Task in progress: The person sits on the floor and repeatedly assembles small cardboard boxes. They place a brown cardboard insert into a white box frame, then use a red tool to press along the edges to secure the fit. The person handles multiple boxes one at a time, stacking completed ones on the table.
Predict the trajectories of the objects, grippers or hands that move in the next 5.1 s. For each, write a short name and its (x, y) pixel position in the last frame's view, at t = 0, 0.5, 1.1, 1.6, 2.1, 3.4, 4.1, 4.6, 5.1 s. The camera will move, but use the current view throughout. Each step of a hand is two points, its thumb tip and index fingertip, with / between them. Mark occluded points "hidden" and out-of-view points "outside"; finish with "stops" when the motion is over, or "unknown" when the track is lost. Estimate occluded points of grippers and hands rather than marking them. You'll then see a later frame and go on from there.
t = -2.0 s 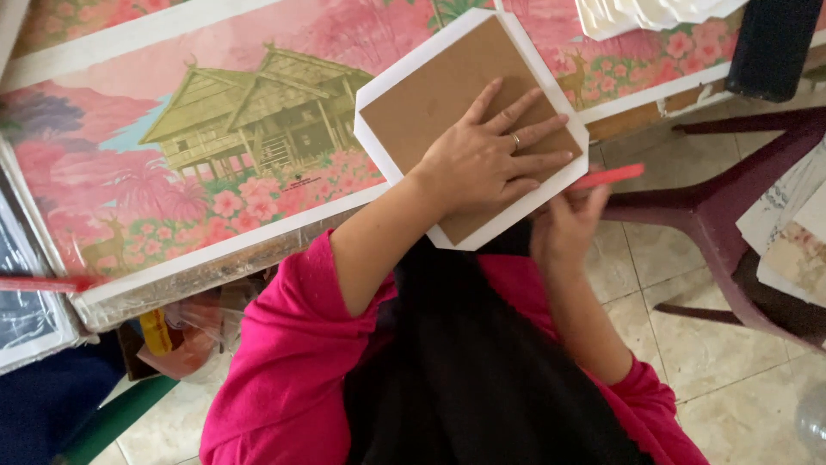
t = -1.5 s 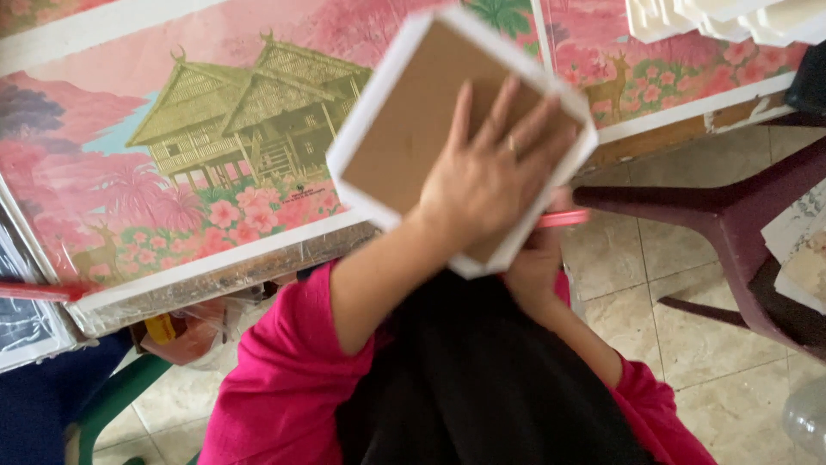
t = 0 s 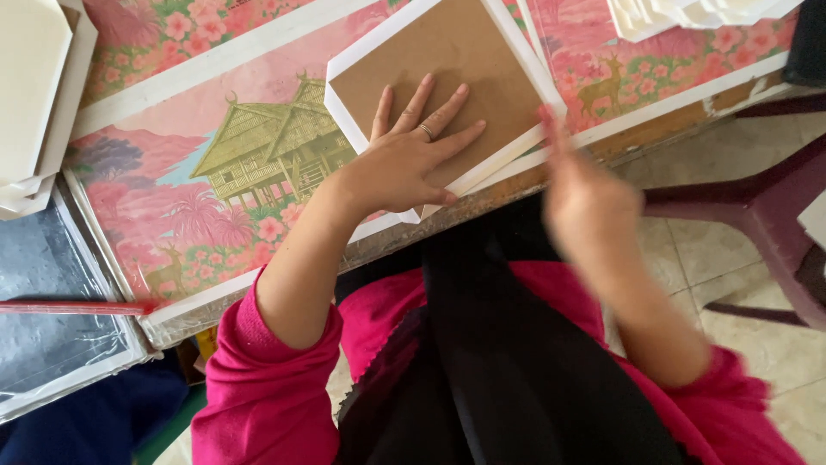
red folding tool: (550, 129) (535, 229) (496, 273) (466, 307) (585, 163) (490, 264) (705, 188) (762, 178) (662, 154)
cardboard panel with cream paper wrap: (444, 97) (439, 91) (509, 164) (482, 113) (450, 117) (393, 110) (527, 109) hidden hidden
cardboard panel with cream paper wrap: (26, 84) (26, 84) (26, 84) (26, 84) (26, 84) (26, 84) (26, 84) (26, 84) outside
left hand: (452, 197)/(483, 128) (451, 188)/(425, 148) (574, 190)/(586, 145) (556, 128)/(580, 89) (522, 167)/(547, 125) (386, 203)/(386, 168) (470, 249)/(461, 231) (353, 216)/(364, 198) (74, 114)/(31, 87)
right hand: (543, 185)/(530, 139) (537, 247)/(535, 238) (546, 227)/(557, 204) (470, 289)/(463, 277) (581, 196)/(583, 160) (489, 289)/(496, 275) (602, 193)/(690, 146) (787, 147)/(773, 173) (624, 158)/(624, 147)

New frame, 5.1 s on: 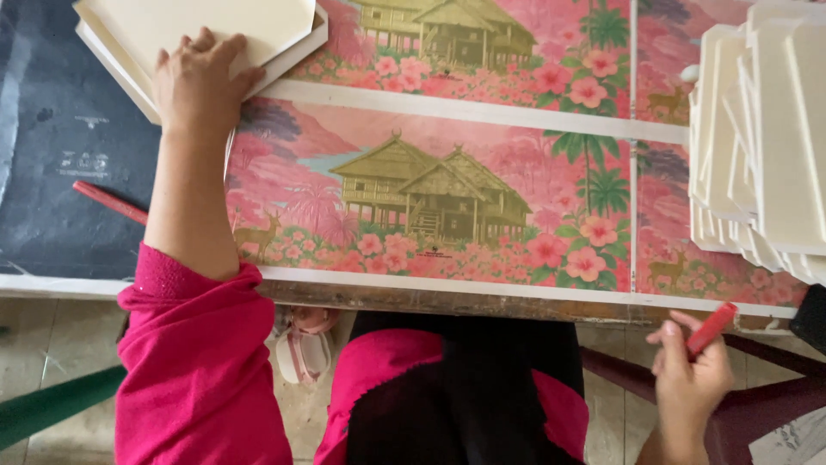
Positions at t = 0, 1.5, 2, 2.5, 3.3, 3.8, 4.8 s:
red folding tool: (705, 335) (600, 289) (720, 326) (615, 360) (716, 284) (637, 365) (648, 307)
cardboard panel with cream paper wrap: hidden (434, 135) (601, 256) (593, 271) (605, 264) (548, 263) (558, 222)
cardboard panel with cream paper wrap: (200, 28) (407, 271) (407, 271) (399, 224) (230, 82) stops
left hand: (259, 73)/(241, 38) (299, 153)/(307, 156) (473, 232)/(473, 243) (418, 311)/(429, 303) (514, 297)/(513, 226) (570, 345)/(592, 313) (566, 317)/(618, 264)
right hand: (672, 323)/(673, 315) (597, 286)/(564, 246) (642, 314)/(678, 296) (600, 338)/(617, 340) (679, 291)/(705, 290) (635, 366)/(628, 349) (629, 337)/(642, 315)

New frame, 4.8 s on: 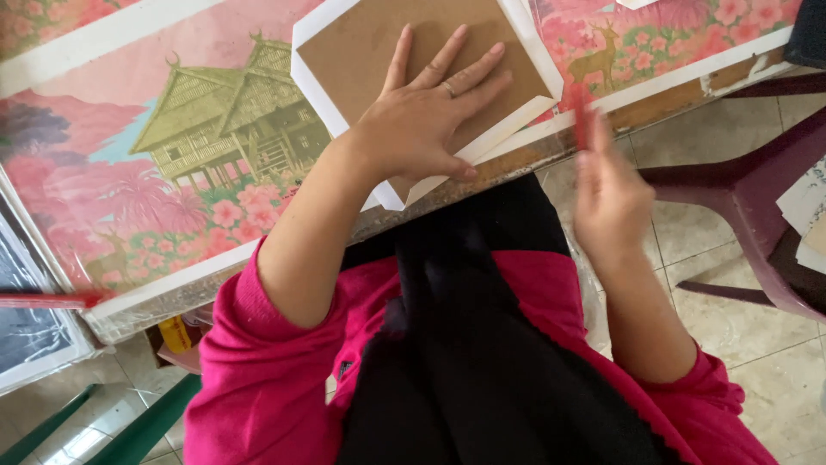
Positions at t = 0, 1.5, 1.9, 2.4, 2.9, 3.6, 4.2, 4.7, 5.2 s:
red folding tool: (582, 123) (546, 237) (641, 165) (621, 153) (552, 143) (410, 207) (496, 199) outside (815, 106)
cardboard panel with cream paper wrap: (423, 71) (462, 118) (486, 141) (464, 79) (443, 48) (442, 50) (237, 54) outside hidden
left hand: (481, 185)/(522, 88) (513, 181)/(515, 163) (573, 183)/(605, 143) (539, 164)/(561, 97) (488, 135)/(540, 69) (500, 127)/(491, 61) (210, 173)/(196, 154) (432, 240)/(451, 227) (103, 162)/(114, 101)
right hand: (570, 169)/(578, 136) (544, 213)/(525, 204) (563, 174)/(632, 143) (598, 197)/(596, 179) (563, 158)/(570, 114) (429, 233)/(415, 201) (492, 212)/(479, 198) (744, 65)/outside (809, 73)/(781, 48)

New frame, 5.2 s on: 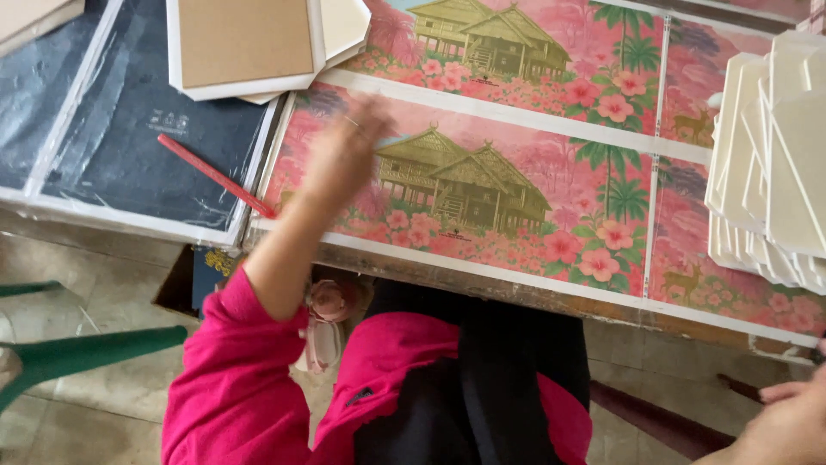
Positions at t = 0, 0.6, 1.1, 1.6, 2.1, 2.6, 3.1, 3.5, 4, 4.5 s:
red folding tool: outside (797, 391) (727, 354) (710, 363) (695, 371) (531, 367) (613, 305) (666, 296) (507, 290) (597, 362)
cardboard panel with cream paper wrap: (245, 34) (270, 42) (487, 103) (570, 259) (570, 287) (574, 244) (564, 220) (564, 223) (564, 221) (561, 242)
left hand: (349, 146)/(388, 123) outside/(193, 10) (416, 24)/(389, 51) (630, 333)/(632, 337) (638, 345)/(670, 327) (659, 279)/(675, 259) (610, 282)/(651, 266) (542, 307)/(606, 241) (578, 220)/(593, 216) (611, 296)/(609, 279)
right hand: outside/(814, 342) (793, 370)/(793, 352) (703, 355)/(699, 348) (578, 353)/(582, 343) (637, 343)/(698, 352) (491, 361)/(543, 332) (607, 332)/(627, 307) (662, 320)/(678, 297) (515, 323)/(521, 291) (595, 362)/(585, 351)

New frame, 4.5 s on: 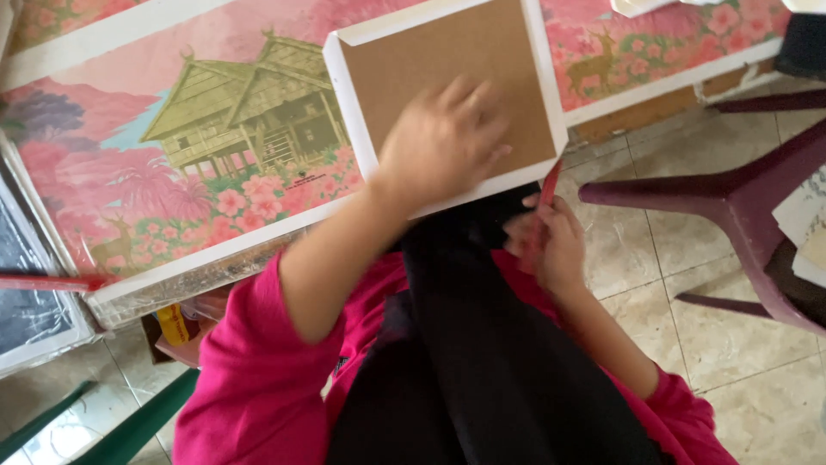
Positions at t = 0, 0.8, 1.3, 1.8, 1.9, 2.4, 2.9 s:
red folding tool: (543, 209) (451, 295) (530, 149) (523, 158) (477, 179) (451, 259) (516, 170)
cardboard panel with cream paper wrap: (447, 101) (463, 98) (452, 69) (450, 62) (452, 65) (428, 108) (280, 91)
left hand: (509, 147)/(498, 127) (561, 86)/(561, 48) (499, 136)/(549, 91) (455, 189)/(493, 85) (463, 174)/(494, 89) (483, 191)/(496, 171) (207, 181)/(188, 161)
right hand: (541, 210)/(528, 204) (446, 283)/(429, 267) (542, 183)/(541, 141) (527, 180)/(529, 136) (495, 209)/(480, 164) (444, 273)/(446, 258) (499, 189)/(492, 170)

